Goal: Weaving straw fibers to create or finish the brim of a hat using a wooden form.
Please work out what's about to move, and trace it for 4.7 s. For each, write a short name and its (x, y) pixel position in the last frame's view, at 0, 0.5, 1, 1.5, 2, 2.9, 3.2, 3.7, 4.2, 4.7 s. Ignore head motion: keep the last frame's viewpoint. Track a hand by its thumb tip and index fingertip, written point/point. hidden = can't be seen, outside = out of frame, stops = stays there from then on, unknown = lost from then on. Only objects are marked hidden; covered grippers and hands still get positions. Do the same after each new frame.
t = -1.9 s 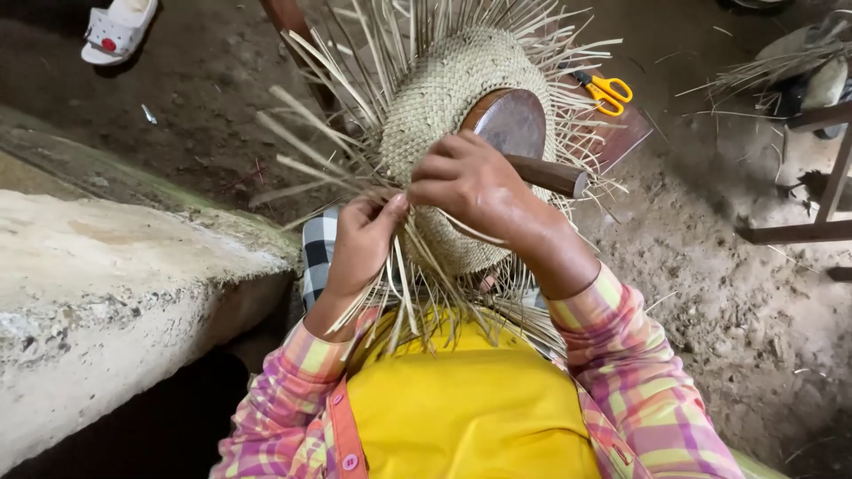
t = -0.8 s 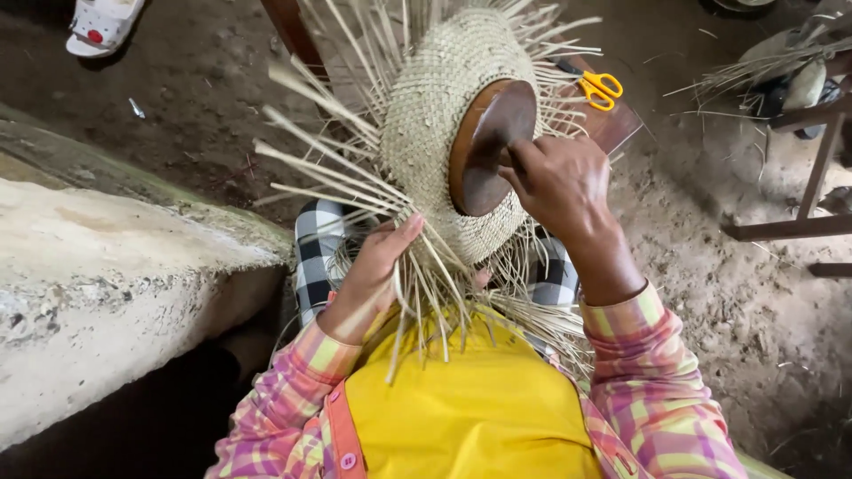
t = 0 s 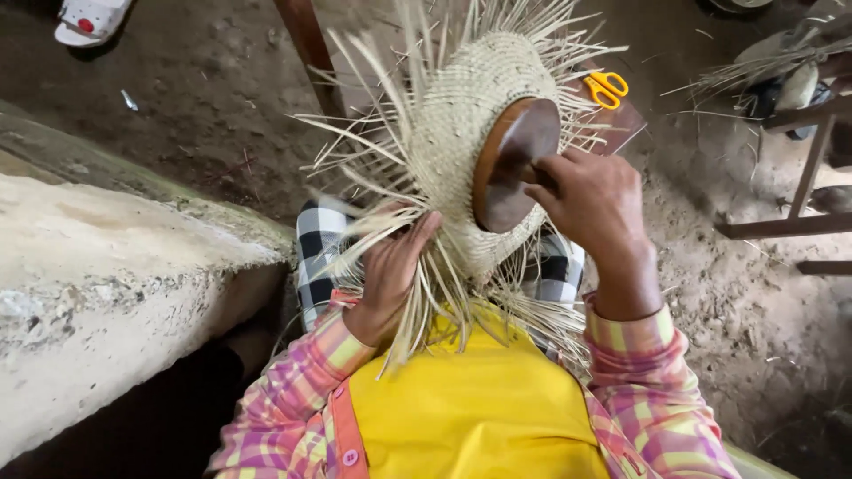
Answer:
woven straw hat: (469, 146) (462, 137) (464, 136) (465, 140) (460, 141) (466, 135) (461, 136) (467, 133) (467, 130) (481, 128)
left hand: (428, 244)/(433, 217) (417, 211)/(408, 207) (416, 213)/(412, 208) (411, 200)/(401, 223) (386, 217)/(398, 213) (401, 232)/(410, 217) (420, 203)/(383, 249) (418, 201)/(422, 205) (422, 200)/(422, 199) (426, 214)/(400, 202)
right hand: (531, 192)/(542, 170) (427, 200)/(416, 217) (433, 211)/(425, 214) (375, 308)/(366, 307) (470, 199)/(457, 197) (389, 210)/(400, 203) (430, 150)/(446, 154) (422, 185)/(422, 182) (409, 201)/(412, 196) (401, 128)/(401, 143)

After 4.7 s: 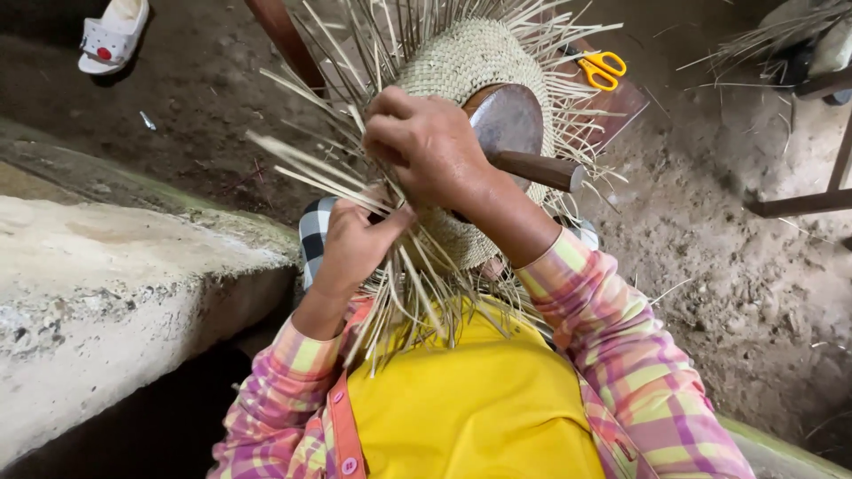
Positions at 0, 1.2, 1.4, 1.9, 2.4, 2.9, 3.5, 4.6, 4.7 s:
woven straw hat: (459, 126) (437, 137) (434, 141) (439, 138) (443, 130) (438, 130) (442, 126) stops
left hand: (413, 215)/(389, 205) (390, 224)/(398, 224) (397, 220)/(403, 227) (386, 218)/(397, 217) (390, 215)/(397, 221) (397, 209)/(399, 221) (401, 214)/(398, 208) (404, 205)/(404, 225) (406, 204)/(405, 215)
right hand: (375, 133)/(377, 148) (404, 232)/(396, 238) (404, 241)/(408, 243) (390, 209)/(395, 227) (373, 198)/(384, 187) (395, 210)/(402, 216) (390, 201)/(397, 198) (381, 184)/(394, 177) (387, 189)/(399, 188)

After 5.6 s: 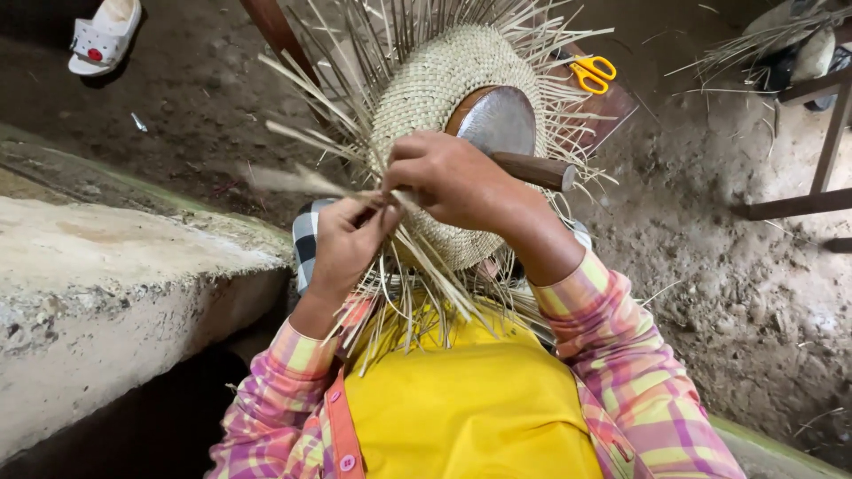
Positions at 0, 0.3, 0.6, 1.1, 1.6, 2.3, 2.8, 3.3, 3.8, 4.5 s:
woven straw hat: (439, 126) (444, 124) (435, 134) (438, 134) (434, 137) stops
left hand: (408, 204)/(409, 216) (403, 210)/(401, 221) (393, 195)/(385, 225) (397, 193)/(384, 224) (371, 184)/(386, 203) (395, 195)/(396, 202) (391, 192)/(394, 201) (382, 181)/(379, 207) (368, 214)/(370, 208) (383, 207)/(386, 221)
right hand: (396, 188)/(399, 192) (366, 173)/(375, 172) (432, 215)/(422, 221) (389, 275)/(385, 262) (403, 291)/(408, 286) (393, 166)/(375, 148) (401, 186)/(412, 177) (350, 283)/(352, 269) (406, 196)/(394, 193) (398, 217)/(381, 192)

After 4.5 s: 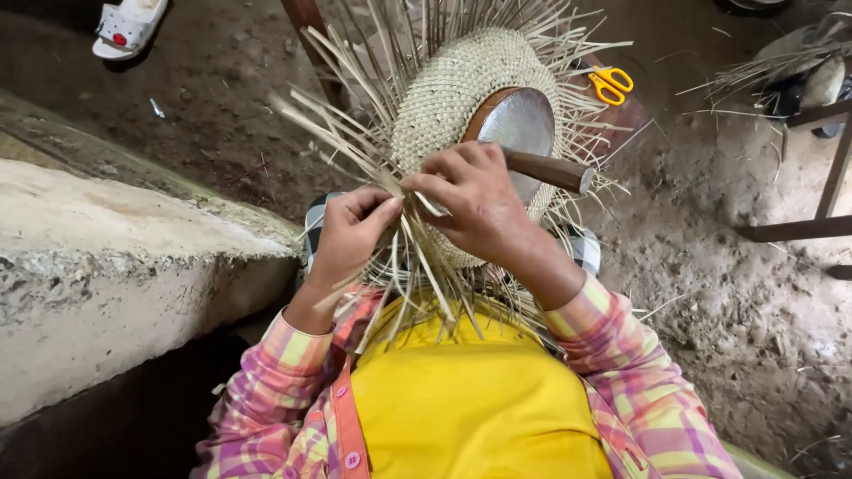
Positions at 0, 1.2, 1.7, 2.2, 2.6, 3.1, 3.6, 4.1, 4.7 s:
woven straw hat: (457, 133) (460, 123) (459, 120) (463, 119) (461, 116) (458, 125) (467, 124) (453, 130) (465, 144)
left hand: (404, 199)/(407, 212) (404, 201)/(408, 209) (405, 192)/(403, 200) (389, 198)/(394, 206) (403, 192)/(405, 199) (412, 179)/(409, 201) (411, 187)/(415, 196) (402, 183)/(399, 209) (428, 194)/(427, 201)
right hand: (418, 210)/(405, 183) (397, 167)/(383, 166) (391, 179)/(404, 172) (373, 169)/(385, 176) (395, 178)/(408, 174) (428, 195)/(433, 202) (395, 163)/(397, 148) (446, 219)/(444, 223) (530, 134)/(541, 135)

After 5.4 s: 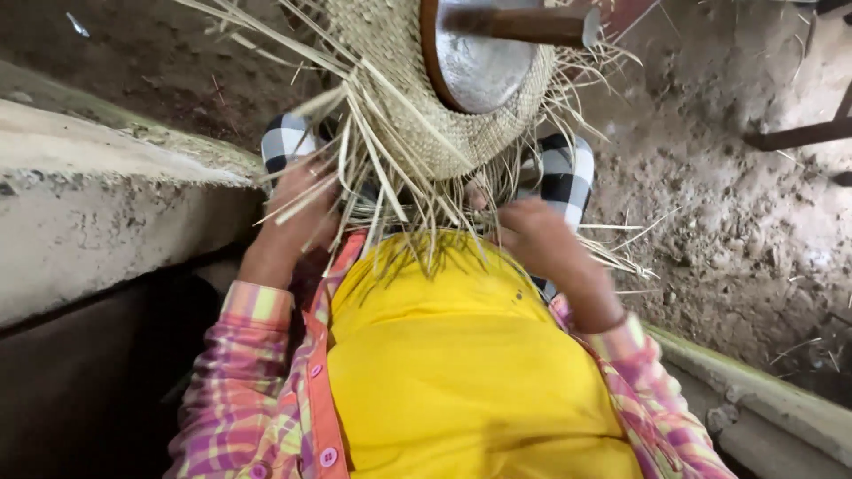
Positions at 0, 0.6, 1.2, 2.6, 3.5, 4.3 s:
woven straw hat: (419, 73) (419, 73) (419, 73) (419, 73) (419, 73) (424, 4)
single straw strand: hidden (341, 260) (209, 300) (255, 35) (338, 58) (414, 88)
left hand: (336, 188)/(343, 179) (314, 273)/(329, 262) (184, 334)/(178, 337) (182, 107)/(201, 100) (224, 165)/(233, 158) (346, 97)/(348, 93)
right hand: (492, 236)/(495, 221) (475, 254)/(469, 244) (505, 266)/(498, 241) outside (325, 20)/(334, 28) (379, 47)/(375, 54)

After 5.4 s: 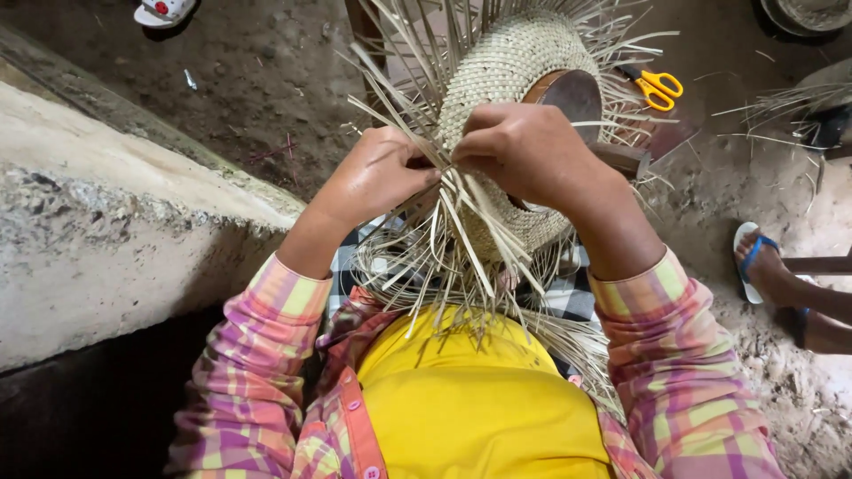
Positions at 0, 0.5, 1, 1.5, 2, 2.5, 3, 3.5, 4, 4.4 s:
woven straw hat: (506, 113) (511, 110) (514, 110) (515, 109) (523, 110) (521, 109) (523, 108) (529, 102) stops
left hand: (448, 174)/(446, 178) (437, 183)/(438, 180) (430, 175)/(432, 163) (449, 172)/(441, 166) (439, 173)/(441, 170) (445, 177)/(448, 170) (449, 169)/(450, 174) stops
right hand: (457, 160)/(466, 164) (468, 149)/(477, 156) (465, 146)/(466, 157) (465, 144)/(466, 156) (444, 168)/(453, 169) (465, 182)/(448, 172) (457, 183)/(452, 184) (457, 169)/(453, 167) (479, 174)/(465, 182) (448, 153)/(448, 156)

